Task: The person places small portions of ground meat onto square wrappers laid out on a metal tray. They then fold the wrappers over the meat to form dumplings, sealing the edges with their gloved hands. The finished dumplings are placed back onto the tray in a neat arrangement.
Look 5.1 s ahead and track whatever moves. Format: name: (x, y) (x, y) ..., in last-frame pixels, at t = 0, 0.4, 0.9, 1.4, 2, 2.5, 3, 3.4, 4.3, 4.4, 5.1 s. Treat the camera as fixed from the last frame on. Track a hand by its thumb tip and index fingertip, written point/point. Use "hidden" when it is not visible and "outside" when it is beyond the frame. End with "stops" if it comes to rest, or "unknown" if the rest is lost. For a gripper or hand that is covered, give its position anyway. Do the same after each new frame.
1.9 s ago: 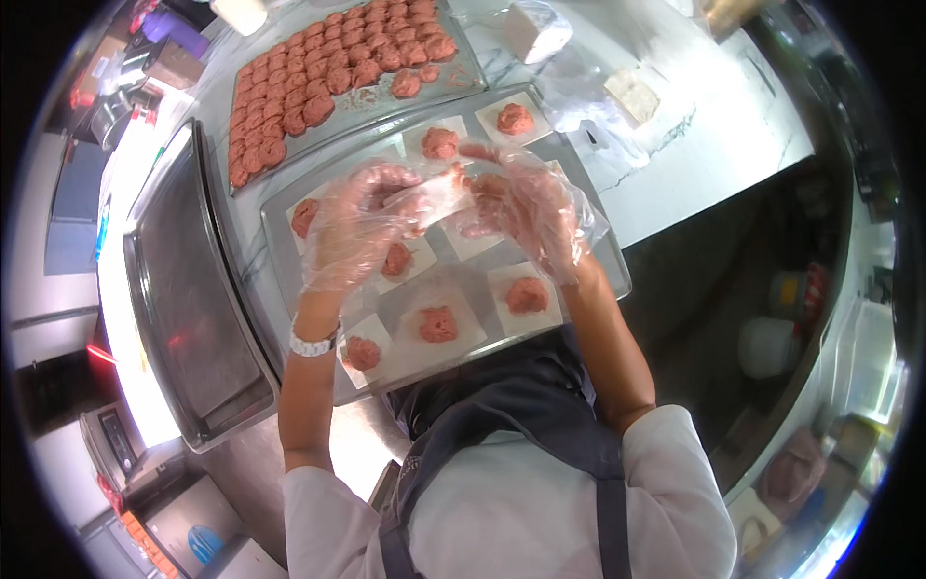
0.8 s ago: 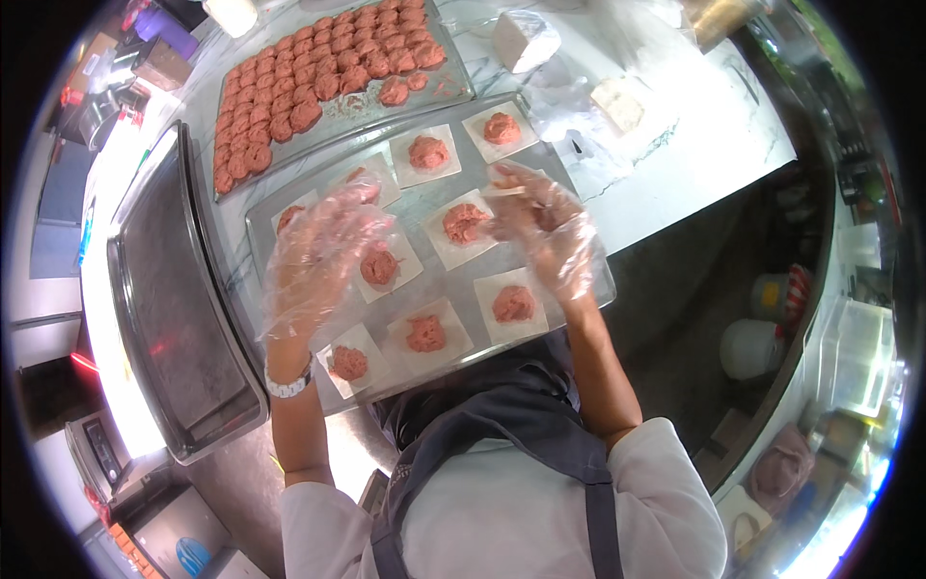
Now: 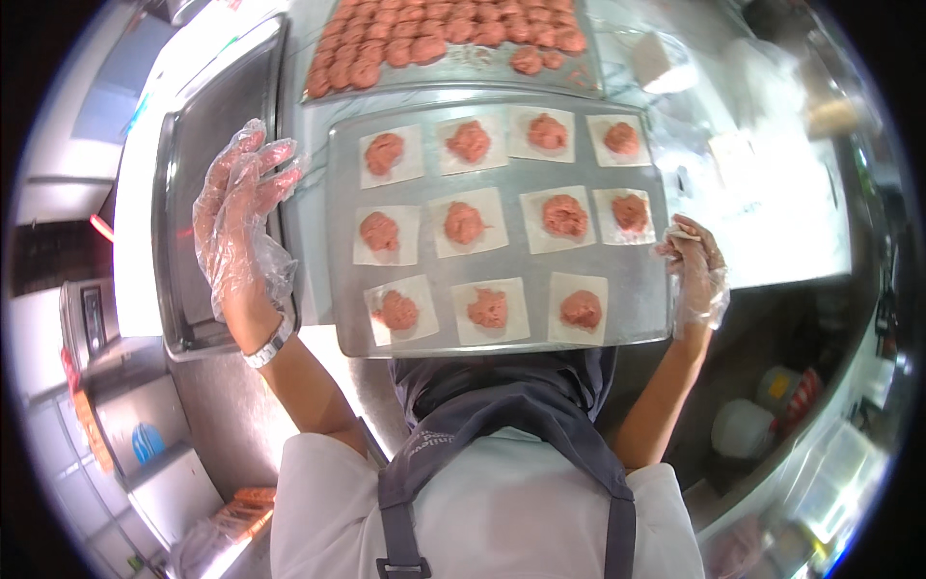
small meat-stained wrapper scrap: (676, 236) (665, 220) (668, 216) (684, 229) (659, 219) (639, 181) (567, 60) (603, 86) stops
left hand: (251, 157)/(257, 139) (226, 203)/(233, 184) (231, 198)/(234, 180) (232, 199)/(239, 182) (318, 179)/(309, 160) (228, 221)/(226, 208) (218, 261)/(217, 249) (219, 265)/(216, 256) (260, 253)/(243, 250) (281, 239)/(266, 233) (199, 269)/(205, 258)
right hand: (685, 236)/(674, 220) (666, 214)/(664, 206) (668, 211)/(668, 197) (684, 222)/(695, 201) (657, 216)/(662, 192) (629, 180)/(640, 156) (581, 65)/(590, 59) (621, 73)/(622, 60) (627, 78)/(629, 70) (640, 79)/(649, 74) (700, 184)/(696, 176)

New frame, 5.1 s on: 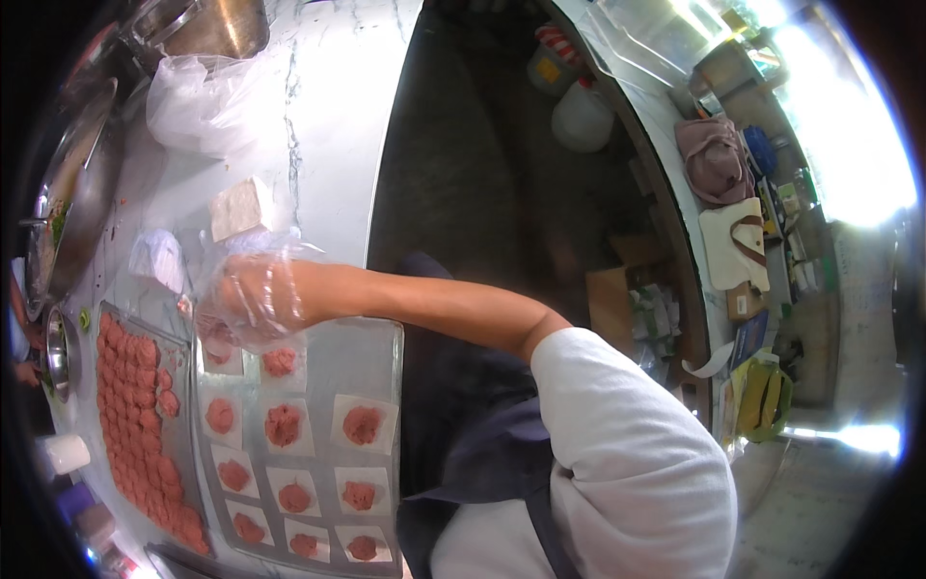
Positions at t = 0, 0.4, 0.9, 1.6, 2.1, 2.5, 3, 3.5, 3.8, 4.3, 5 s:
white plastic measuring spoon: hidden hidden hidden hidden hidden hidden outside outside outside (226, 22) (240, 368)
left hand: outside (261, 557)/(253, 547) (213, 393)/(206, 381) (203, 193)/(180, 200) (186, 239)/(159, 268) (228, 226)/(207, 243) (459, 193)/(452, 219) (583, 205)/(585, 220) (627, 254)/(630, 276) (541, 492)/(533, 511) (567, 538)/(560, 549)
right hand: (230, 339)/(225, 339) (310, 192)/(287, 178) (485, 240)/(479, 249) (603, 154)/(591, 158) (594, 100)/(583, 102) outside (187, 12)/(185, 11) outside outside outside/(216, 18) (242, 337)/(249, 345)

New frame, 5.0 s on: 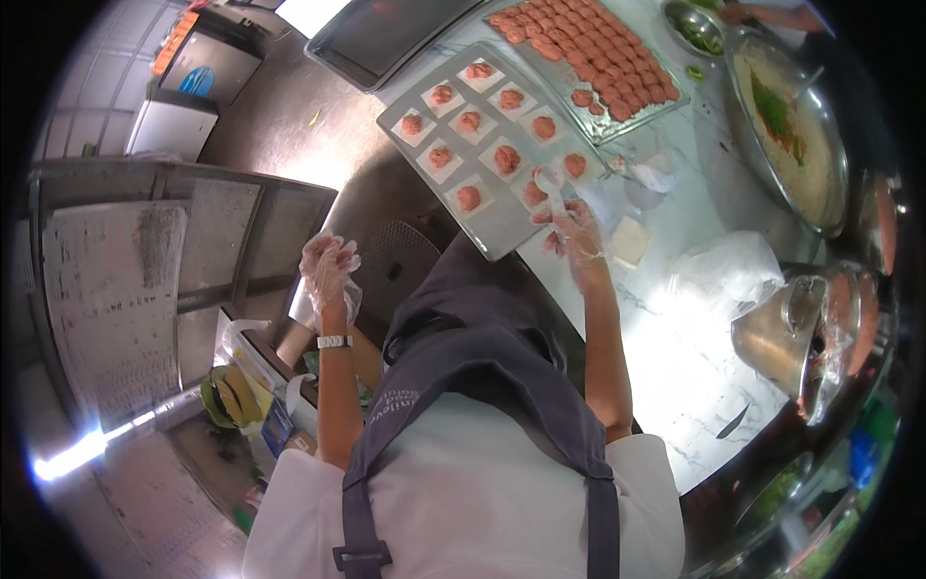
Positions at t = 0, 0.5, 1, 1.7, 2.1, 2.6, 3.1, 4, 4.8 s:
white plastic measuring spoon: (550, 188) (603, 196) (576, 156) (496, 213) (484, 217) (488, 210) (482, 215) (482, 225) (499, 222)
portion of pink ground meat: (469, 198) (469, 198) (469, 198) (469, 198) (469, 198) (473, 195) (475, 196) (473, 204) (494, 208)
left hand: (334, 243)/(330, 233) (414, 160)/(413, 151) (469, 108)/(473, 101) (458, 175)/(472, 163) (452, 214)/(469, 188) (463, 209)/(478, 185) (469, 210)/(480, 189) (471, 214)/(485, 192) (472, 206)/(485, 194)
right hand: (555, 210)/(554, 204) (593, 210)/(584, 214) (578, 171)/(571, 173) (494, 234)/(499, 231) (475, 239)/(479, 228) (478, 234)/(481, 217) (467, 233)/(474, 219) (485, 237)/(483, 241) (499, 237)/(489, 233)

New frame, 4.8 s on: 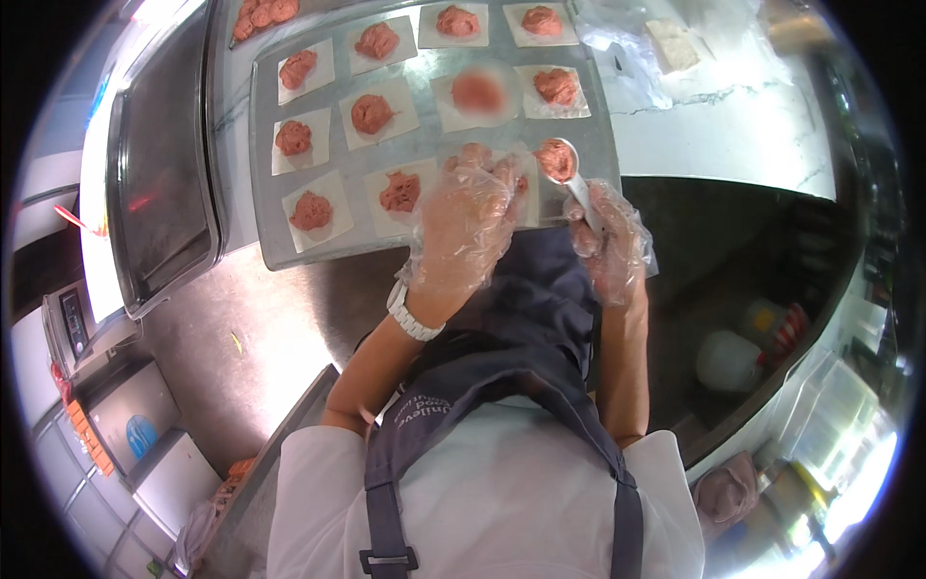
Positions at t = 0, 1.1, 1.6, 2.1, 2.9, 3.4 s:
white plastic measuring spoon: (569, 172) (543, 173) (547, 177) (559, 167) (518, 189) (558, 167)
portion of pink ground meat: (556, 159) (534, 157) (539, 161) (552, 151) (498, 183) (504, 185)
left hand: (514, 197)/(513, 164) (427, 46)/(439, 38) outside (484, 176)/(494, 139) (473, 239)/(482, 208) (485, 230)/(491, 193)
right hand: (598, 186)/(577, 199) (565, 190)/(550, 195) (570, 192)/(550, 198) (579, 185)/(561, 196) (540, 222)/(544, 213) (574, 204)/(578, 212)

